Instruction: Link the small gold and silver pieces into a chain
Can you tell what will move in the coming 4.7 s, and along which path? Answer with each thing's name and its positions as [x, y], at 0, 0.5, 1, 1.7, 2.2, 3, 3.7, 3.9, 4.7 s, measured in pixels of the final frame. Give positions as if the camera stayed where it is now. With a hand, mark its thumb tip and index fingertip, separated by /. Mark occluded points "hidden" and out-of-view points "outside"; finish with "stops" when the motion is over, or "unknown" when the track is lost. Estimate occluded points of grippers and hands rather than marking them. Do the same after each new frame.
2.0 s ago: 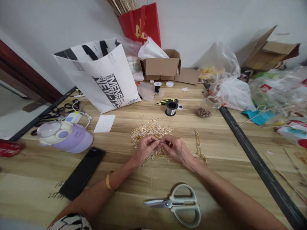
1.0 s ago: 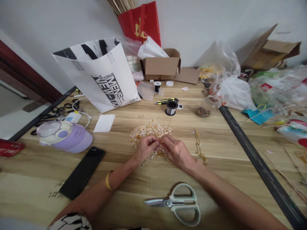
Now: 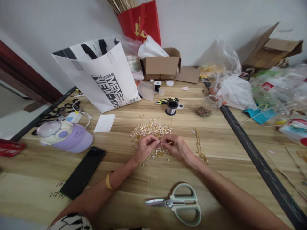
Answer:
gold and silver linked chain: [153, 155] [153, 155] [157, 152] [159, 153] [157, 153] [153, 155] stops

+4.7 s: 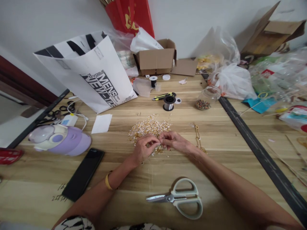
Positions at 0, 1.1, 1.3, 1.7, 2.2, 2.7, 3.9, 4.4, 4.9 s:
left hand: [160, 143]/[160, 145] [159, 138]/[156, 141] [159, 138]/[157, 140] [158, 137]/[156, 140] [157, 136]/[156, 140] [161, 139]/[161, 143] [162, 140]/[159, 143] [158, 137]/[156, 140] [157, 136]/[154, 139]

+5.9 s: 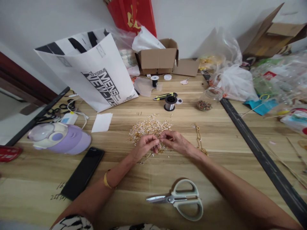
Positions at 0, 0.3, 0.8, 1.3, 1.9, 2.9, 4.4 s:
left hand: [161, 141]/[159, 146] [160, 140]/[158, 142] [160, 142]/[158, 142] [158, 139]/[157, 138] [164, 145]/[162, 145] [158, 139]/[157, 140] [159, 141]/[158, 141]

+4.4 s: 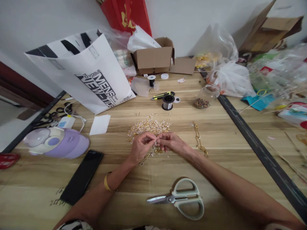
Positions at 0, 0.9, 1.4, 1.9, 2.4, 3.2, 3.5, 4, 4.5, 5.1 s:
left hand: [157, 141]/[156, 142] [158, 140]/[156, 141] [158, 140]/[156, 140] [153, 134]/[150, 136] [152, 133]/[150, 136] [158, 140]/[157, 138] [161, 143]/[158, 145] [160, 141]/[160, 143] [161, 140]/[158, 143] [160, 142]/[156, 145]
right hand: [155, 141]/[157, 144] [156, 141]/[157, 143] [157, 141]/[158, 142] [162, 144]/[162, 145] [160, 136]/[161, 138] [159, 137]/[160, 139] [159, 142]/[158, 143] [161, 137]/[161, 139] [162, 135]/[160, 133] [155, 147]/[157, 145]

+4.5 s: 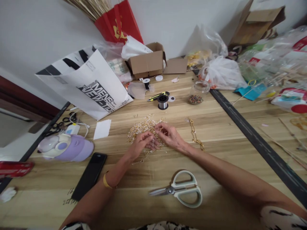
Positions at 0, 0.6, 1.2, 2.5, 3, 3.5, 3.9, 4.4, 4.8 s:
gold and silver linked chain: [152, 146] [149, 151] [149, 150] [155, 158] [154, 157] stops
left hand: [156, 137]/[155, 140] [156, 138]/[154, 142] [154, 134]/[154, 140] [148, 168]/[150, 171] [151, 152]/[151, 153] [158, 141]/[157, 145] [161, 142]/[160, 147] [162, 141]/[160, 146] [161, 141]/[159, 144]
right hand: [157, 132]/[156, 131] [152, 144]/[155, 142] [155, 138]/[155, 142] [160, 138]/[161, 140] [157, 143]/[157, 145] [160, 137]/[160, 143] [165, 134]/[165, 131] [163, 143]/[163, 143] [163, 142]/[163, 143]

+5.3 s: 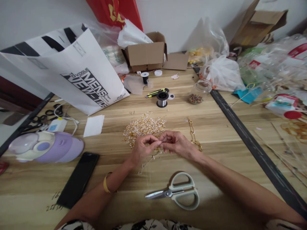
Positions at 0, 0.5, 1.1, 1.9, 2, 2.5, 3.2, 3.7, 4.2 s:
gold and silver linked chain: [153, 157] [156, 158] [157, 163] [160, 164] [160, 166] [156, 159] stops
left hand: [161, 142]/[159, 145] [159, 140]/[160, 144] [166, 155]/[168, 140] [167, 161]/[172, 155] [167, 164]/[175, 153] [159, 148]/[162, 136] [159, 147]/[157, 149] [158, 144]/[158, 147] [158, 143]/[158, 145]
right hand: [158, 145]/[160, 145] [162, 152]/[163, 154] [167, 163]/[167, 165] [175, 166]/[174, 166] [175, 167]/[175, 167] [171, 161]/[172, 161] [158, 148]/[162, 150] [158, 146]/[161, 147] [158, 146]/[161, 146]

